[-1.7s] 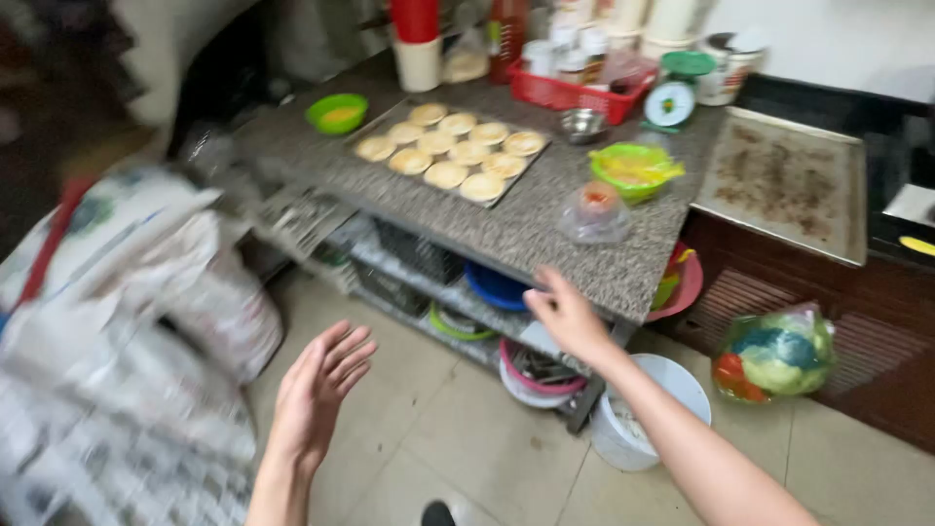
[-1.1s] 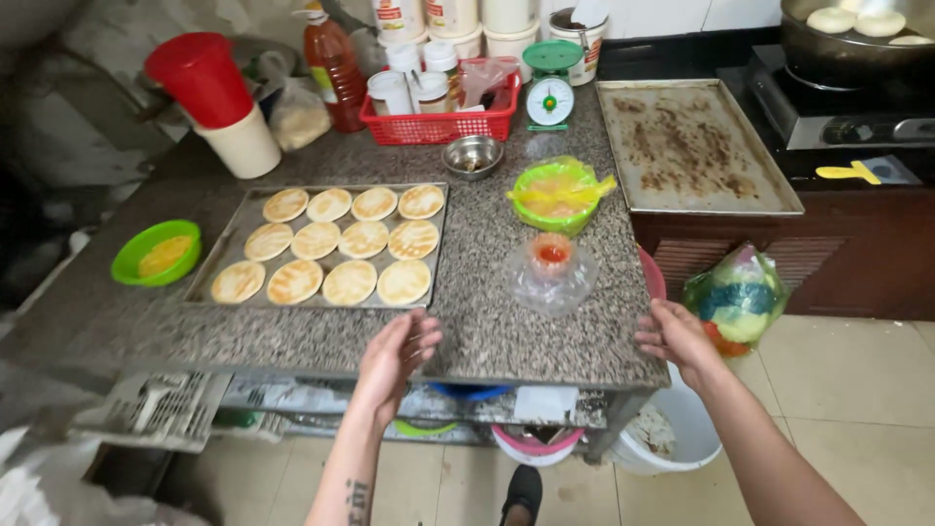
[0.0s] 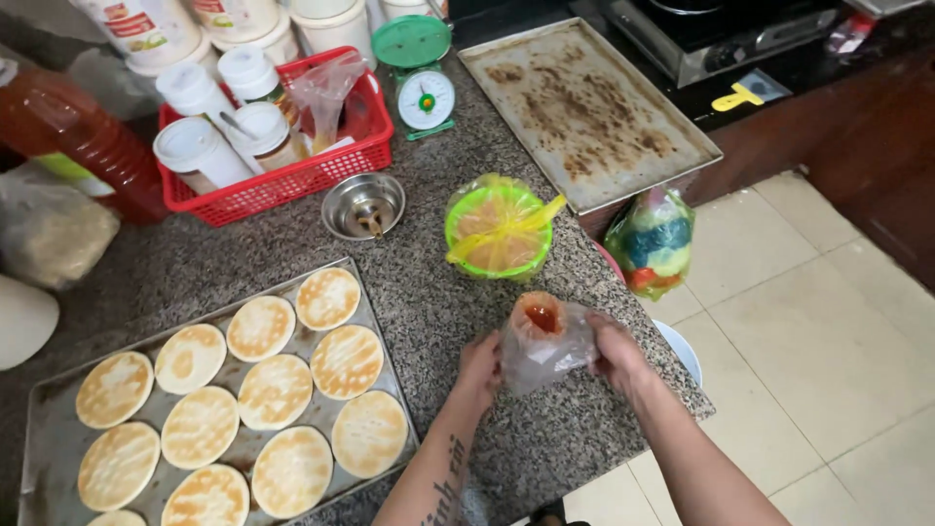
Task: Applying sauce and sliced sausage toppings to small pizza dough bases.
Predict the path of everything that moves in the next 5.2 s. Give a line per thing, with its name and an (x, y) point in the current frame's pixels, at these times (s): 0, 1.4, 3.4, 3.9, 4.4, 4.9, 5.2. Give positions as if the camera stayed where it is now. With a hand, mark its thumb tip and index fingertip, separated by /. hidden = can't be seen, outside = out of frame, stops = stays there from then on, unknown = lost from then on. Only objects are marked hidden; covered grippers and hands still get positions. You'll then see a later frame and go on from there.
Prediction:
clear piping bag of red sauce: (545, 338) (581, 308) (249, 353) (182, 321) (79, 283) (61, 312) (98, 342)
left hand: (496, 331)/(506, 342) (490, 276)/(498, 268) (285, 292)/(306, 313) (285, 307)/(278, 299) (254, 332)/(245, 330) (262, 329)/(272, 314) (310, 329)/(319, 332)
right hand: (585, 310)/(579, 318) (652, 268)/(645, 273) (887, 374)/(871, 348) (267, 370)/(292, 289) (155, 261)/(217, 244) (175, 309)/(233, 264) (174, 327)/(188, 288)

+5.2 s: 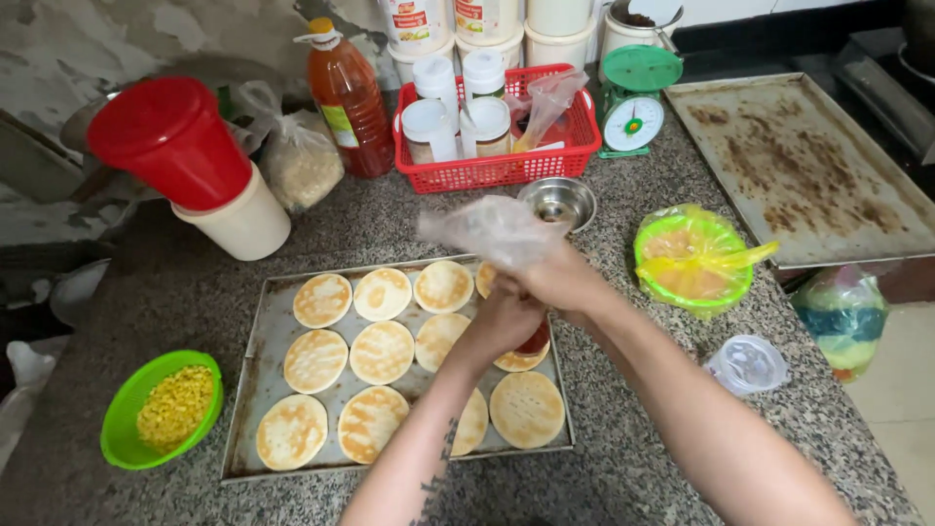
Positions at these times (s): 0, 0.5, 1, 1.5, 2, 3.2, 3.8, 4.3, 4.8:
clear piping bag of red sauce: (507, 256) (541, 299) (509, 311) (417, 328) (423, 336) (425, 333) (433, 226) (469, 239) (462, 223)
left hand: (555, 297)/(548, 303) (546, 285)/(574, 293) (540, 292)/(543, 305) (355, 280)/(405, 307) (352, 281)/(407, 315) (360, 280)/(406, 312) (431, 196)/(457, 223) (501, 220)/(512, 237) (502, 208)/(509, 236)
right hand: (478, 265)/(483, 238) (515, 269)/(517, 264) (504, 329)/(528, 310) (514, 326)/(505, 312) (519, 329)/(511, 348) (528, 343)/(528, 337) (572, 286)/(587, 278) (562, 294)/(582, 282) (560, 294)/(582, 283)

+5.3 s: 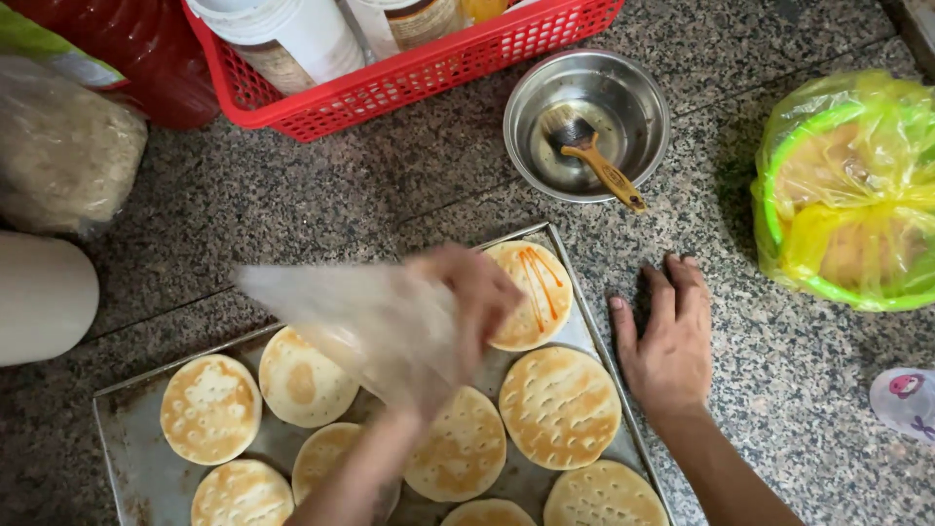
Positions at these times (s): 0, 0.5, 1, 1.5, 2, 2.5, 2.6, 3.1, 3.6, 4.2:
clear piping bag of red sauce: (387, 321) (362, 346) (321, 332) (287, 355) (258, 361) (258, 402) (226, 382) (222, 427) (218, 426) (192, 418)
left hand: (432, 271)/(499, 302) (363, 362)/(465, 305) (385, 254)/(442, 278) (339, 271)/(380, 304) (325, 277)/(368, 309) (343, 360)/(353, 347) (304, 294)/(343, 321) (325, 378)/(321, 366) (315, 365)/(306, 398) (249, 347)/(257, 374)
right hand: (608, 299)/(645, 269) (609, 299)/(644, 267) (615, 301)/(648, 271) (621, 298)/(651, 271) (634, 296)/(663, 266) (636, 293)/(664, 267) (639, 296)/(665, 266) (643, 292)/(669, 265) (643, 292)/(668, 265) (508, 357)/(504, 343)

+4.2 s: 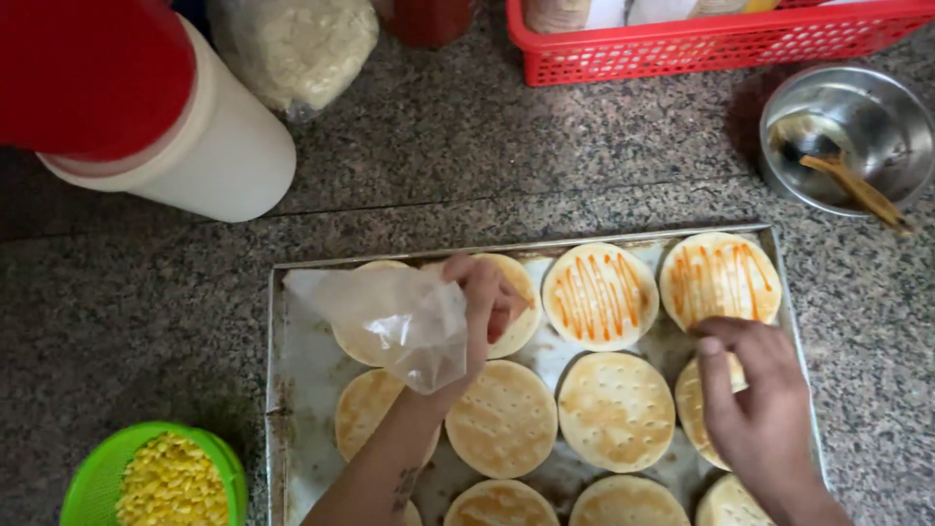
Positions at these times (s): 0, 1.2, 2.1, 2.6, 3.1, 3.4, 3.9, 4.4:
clear piping bag of red sauce: (413, 321) (355, 371) (204, 361) (224, 373) (158, 370) (165, 381) (213, 399) (202, 473)
left hand: (487, 268)/(481, 297) (454, 323)/(432, 350) (266, 281)/(291, 307) (259, 331)/(311, 317) (246, 282)/(274, 319) (244, 285)/(283, 307) (299, 325)/(314, 323) (288, 393)/(317, 409)
right hand: (709, 352)/(701, 337) (640, 371)/(630, 366) (609, 371)/(599, 364) (591, 371)/(584, 366) (586, 370)/(582, 364) (580, 373)/(575, 366) (566, 381)/(557, 377) (560, 387)/(552, 383)

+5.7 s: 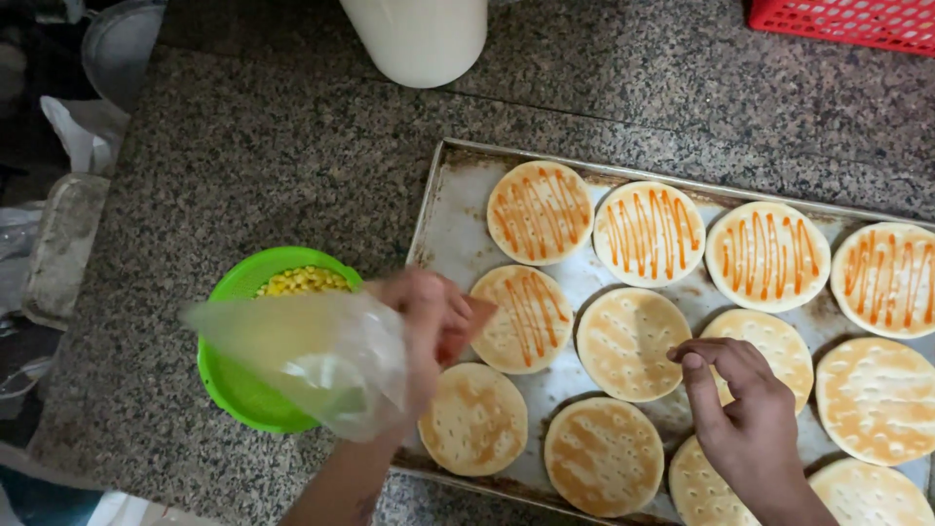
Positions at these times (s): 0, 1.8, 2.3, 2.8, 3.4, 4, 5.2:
clear piping bag of red sauce: (339, 352) (322, 504) outside outside outside outside outside
left hand: (431, 302)/(459, 324) (405, 423)/(408, 424) outside/(374, 459) outside/(361, 473) (360, 466)/(394, 469) (651, 469)/(646, 483) (627, 523)/outside
right hand: (689, 370)/(679, 363) (664, 420)/(653, 415) (650, 425)/(639, 422) (643, 431)/(631, 426) (689, 439)/(679, 432) (800, 478)/(783, 474) (820, 498)/(804, 491)

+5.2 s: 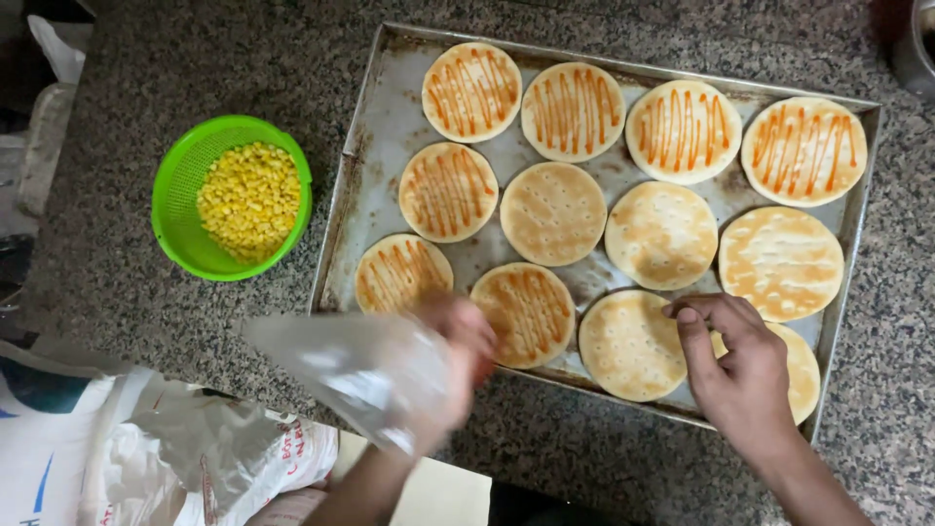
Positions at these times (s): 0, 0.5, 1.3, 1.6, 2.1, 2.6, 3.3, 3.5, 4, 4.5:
clear piping bag of red sauce: (377, 373) (347, 376) (557, 405) (601, 398) (511, 374) (521, 395) (537, 421) (522, 400) (719, 420) (767, 392)
left hand: (474, 307)/(477, 330) (436, 311)/(454, 331) (654, 353)/(665, 393) (691, 350)/(686, 376) (608, 330)/(600, 353) (647, 349)/(647, 375) (630, 364)/(630, 380) (614, 351)/(616, 370) (839, 382)/(839, 428) (875, 373)/(857, 418)
right hand: (685, 321)/(675, 319) (688, 327)/(675, 323) (791, 365)/(775, 359) (830, 390)/(811, 384) (829, 390)/(811, 385) (817, 383)/(798, 377) (823, 389)/(804, 383) (835, 391)/(817, 385) (925, 386)/(905, 380) (897, 384)/(913, 351)

